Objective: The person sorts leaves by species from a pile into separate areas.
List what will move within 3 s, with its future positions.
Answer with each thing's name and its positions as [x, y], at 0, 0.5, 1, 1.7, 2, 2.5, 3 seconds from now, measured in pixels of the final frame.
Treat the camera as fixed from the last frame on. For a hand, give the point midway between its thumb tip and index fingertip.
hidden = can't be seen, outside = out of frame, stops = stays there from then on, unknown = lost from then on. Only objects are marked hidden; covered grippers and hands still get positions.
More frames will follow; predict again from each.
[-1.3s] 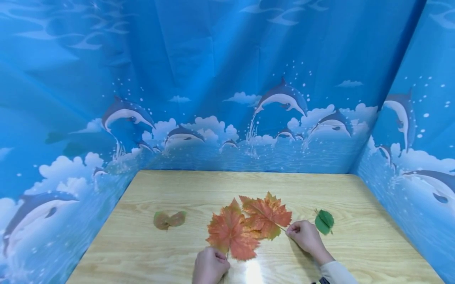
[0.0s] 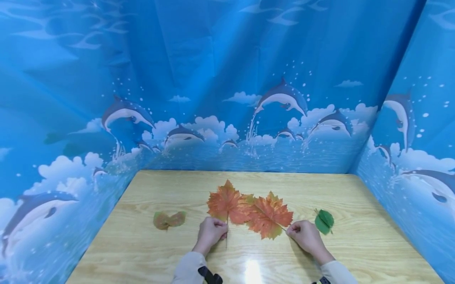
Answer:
orange maple leaf with yellow-green edges: [269, 215] [269, 215] [275, 210] [257, 187] [248, 199] stops
right hand: [288, 233] [289, 233] [297, 224] [273, 206] [260, 216] stops

